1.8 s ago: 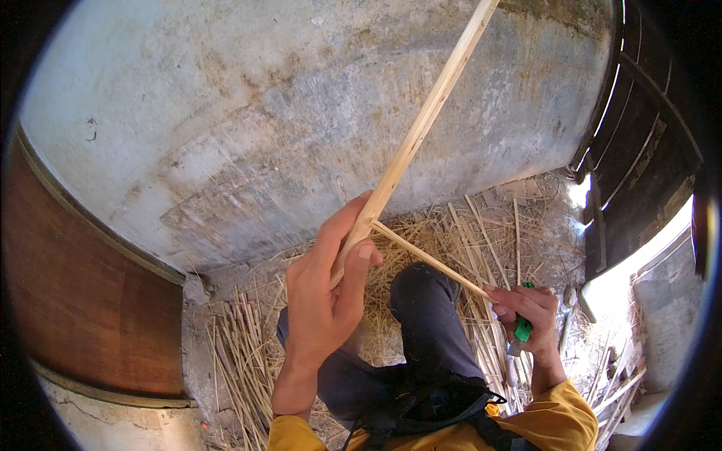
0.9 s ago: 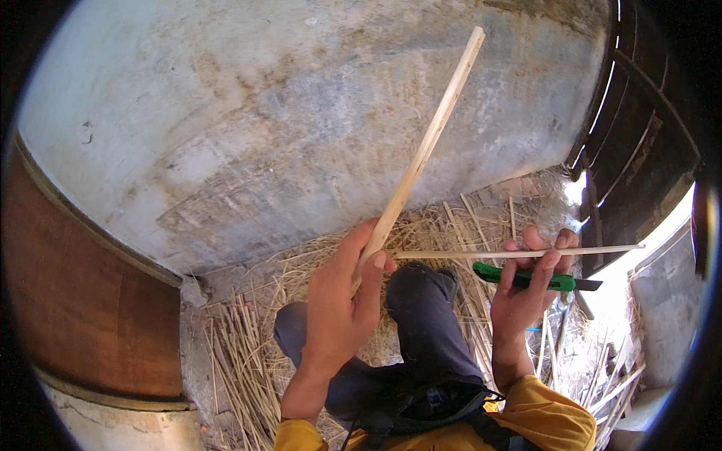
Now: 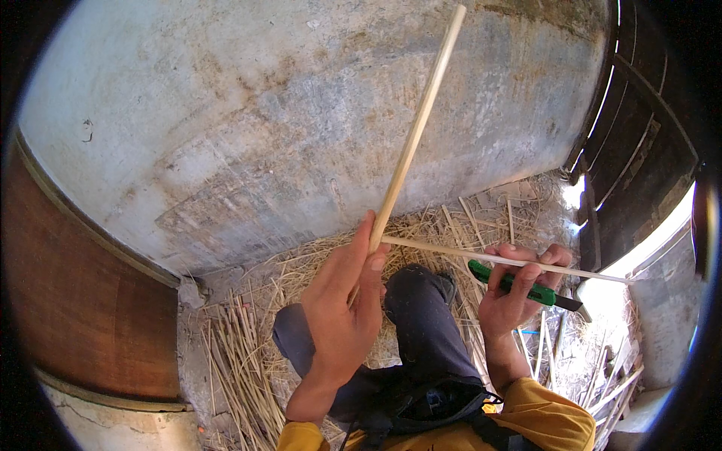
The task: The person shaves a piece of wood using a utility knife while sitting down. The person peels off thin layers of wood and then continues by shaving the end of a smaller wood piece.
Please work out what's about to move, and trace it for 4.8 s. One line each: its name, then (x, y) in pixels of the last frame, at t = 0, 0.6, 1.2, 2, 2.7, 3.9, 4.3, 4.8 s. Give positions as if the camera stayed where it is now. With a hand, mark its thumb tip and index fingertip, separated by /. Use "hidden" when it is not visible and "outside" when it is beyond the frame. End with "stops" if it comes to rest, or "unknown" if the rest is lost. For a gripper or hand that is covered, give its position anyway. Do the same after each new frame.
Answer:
green utility knife: (526, 289) (504, 271) (509, 264) (472, 300) (450, 300) (406, 179) (403, 180) (432, 178)
wide wooden stick: (408, 152) (408, 155) (386, 180) (461, 275) (340, 404) stops
thin wooden strip: (510, 262) (488, 240) (509, 228) (441, 244) (406, 266) (359, 210) stops
left hand: (376, 256)/(370, 214) (376, 256)/(366, 216) (362, 262)/(363, 238) (421, 325)/(424, 307) (392, 223)/(406, 215) (364, 223)/(375, 214) (359, 222)/(371, 216) (361, 218)/(358, 202)
right hand: (536, 269)/(544, 252) (514, 235)/(515, 230) (505, 238)/(508, 224) (438, 301)/(429, 285) (419, 305)/(413, 295) (364, 186)/(364, 180) (387, 184)/(381, 171) (403, 178)/(403, 162)

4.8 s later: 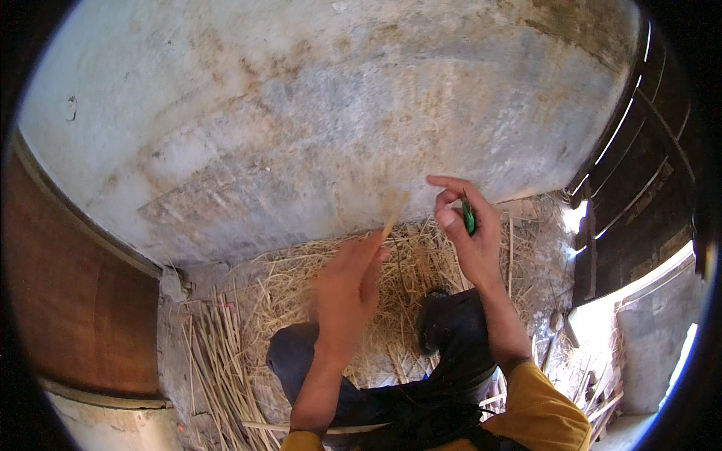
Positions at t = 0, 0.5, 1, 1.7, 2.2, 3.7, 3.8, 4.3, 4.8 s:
green utility knife: (468, 215) (479, 221) (480, 214) (460, 218) (444, 225) (426, 245) (425, 243) (426, 237) (490, 168)
thin wooden strip: (380, 239) (329, 236) (329, 207) (395, 250) (386, 241) (388, 253) (388, 251) (385, 245) (403, 267)
left hand: (381, 253)/(379, 233) (367, 243)/(361, 221) (324, 229)/(312, 209) (401, 268)/(409, 267) (385, 249)/(386, 244) (384, 250)/(393, 264) (384, 251)/(392, 263) (383, 247)/(388, 260) (393, 261)/(395, 275)
right hand: (436, 211)/(437, 191) (438, 212)/(442, 209) (459, 190)/(457, 190) (415, 209)/(411, 193) (421, 229)/(427, 196) (406, 257)/(407, 225) (404, 257)/(406, 225) (402, 248)/(405, 216) (464, 173)/(466, 162)

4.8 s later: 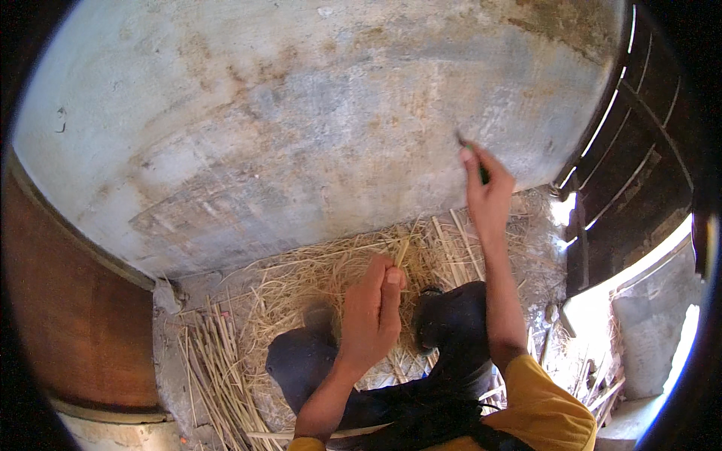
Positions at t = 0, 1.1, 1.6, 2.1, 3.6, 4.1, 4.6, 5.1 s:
green utility knife: (477, 163) (404, 237) (400, 229) (395, 228) (418, 215) (424, 239) (409, 245) (405, 235)
thin wooden strip: (396, 266) (371, 247) (365, 239) (360, 239) (380, 255) (374, 248) (375, 253) (371, 246)
left hand: (386, 261)/(389, 275) (371, 250)/(375, 269) (365, 247)/(370, 257) (366, 252)/(370, 262) (390, 262)/(391, 267) (371, 254)/(391, 263) (376, 259)/(372, 266) (375, 258)/(370, 264)
right hand: (451, 171)/(453, 159) (390, 250)/(385, 223) (382, 242)/(382, 214) (389, 219)/(391, 194) (420, 208)/(421, 196) (408, 243)/(409, 227) (391, 259)/(393, 235) (394, 235)/(394, 214)

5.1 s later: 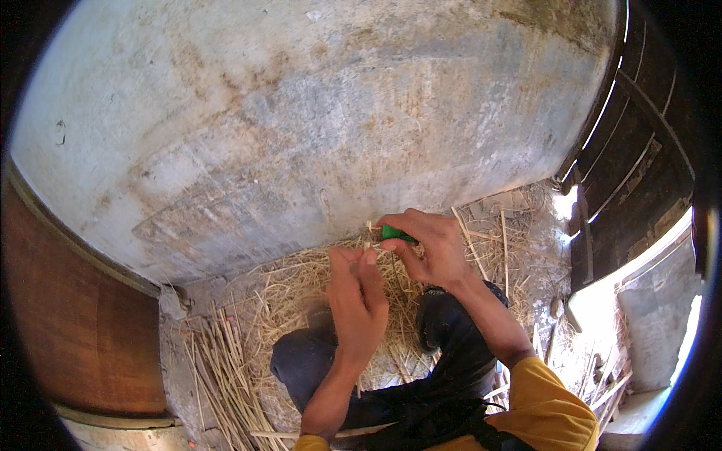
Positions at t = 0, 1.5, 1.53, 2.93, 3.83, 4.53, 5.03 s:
green utility knife: (402, 235) (401, 238) (400, 238) (399, 247) (432, 225) (400, 240) (425, 170)
thin wooden strip: (368, 247) (367, 250) (366, 250) (366, 256) (374, 256) (367, 251) (408, 277)
left hand: (371, 258)/(367, 264) (367, 256)/(367, 257) (366, 255)/(366, 257) (370, 263)/(364, 274) (373, 261)/(384, 268) (367, 259)/(364, 254) (409, 280)/(410, 274)
right hand: (391, 235)/(390, 214) (382, 249)/(379, 223) (382, 248)/(378, 223) (380, 265)/(384, 236) (418, 231)/(416, 212) (382, 256)/(384, 230) (419, 172)/(419, 161)

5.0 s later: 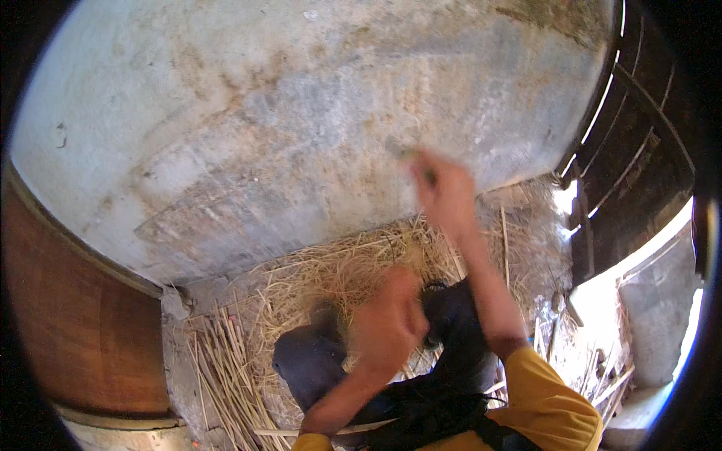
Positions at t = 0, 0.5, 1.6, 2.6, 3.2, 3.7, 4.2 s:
green utility knife: (420, 166) (422, 212) (418, 250) (405, 246) (399, 236) (477, 145) (397, 243)
thin wooden strip: (404, 271) (380, 255) (377, 258) (372, 258) (365, 248) (385, 260) (360, 253)
left hand: (405, 274)/(405, 268) (376, 257)/(393, 250) (378, 268)/(369, 250) (371, 264)/(362, 265) (364, 259)/(358, 260) (377, 267)/(372, 263) (356, 258)/(359, 260)
right hand: (413, 168)/(414, 157) (414, 207)/(387, 201) (396, 273)/(398, 239) (386, 262)/(388, 233) (378, 250)/(380, 223) (448, 142)/(444, 136) (379, 259)/(385, 233)

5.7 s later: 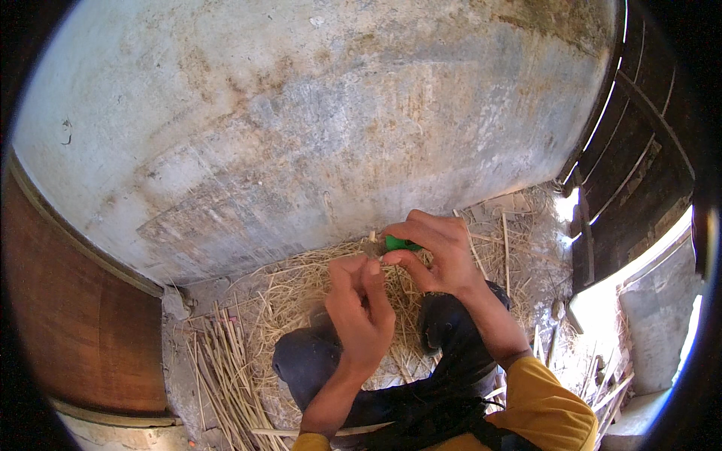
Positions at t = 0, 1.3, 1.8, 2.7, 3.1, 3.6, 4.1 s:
green utility knife: (404, 244) (403, 248) (402, 245) (441, 190) (404, 249) (408, 246) (503, 150)
thin wooden strip: (372, 255) (370, 260) (370, 257) (363, 258) (369, 260) (376, 260) (395, 281)
left hand: (374, 265)/(366, 267) (367, 264)/(371, 265) (371, 264)/(371, 273) (364, 261)/(382, 269) (368, 264)/(375, 281) (375, 266)/(379, 281) (392, 284)/(396, 294)
right hand: (387, 260)/(391, 236) (386, 265)/(385, 238) (385, 261)/(384, 234) (444, 184)/(431, 187) (388, 265)/(389, 241) (392, 262)/(390, 236) (476, 149)/(473, 147)

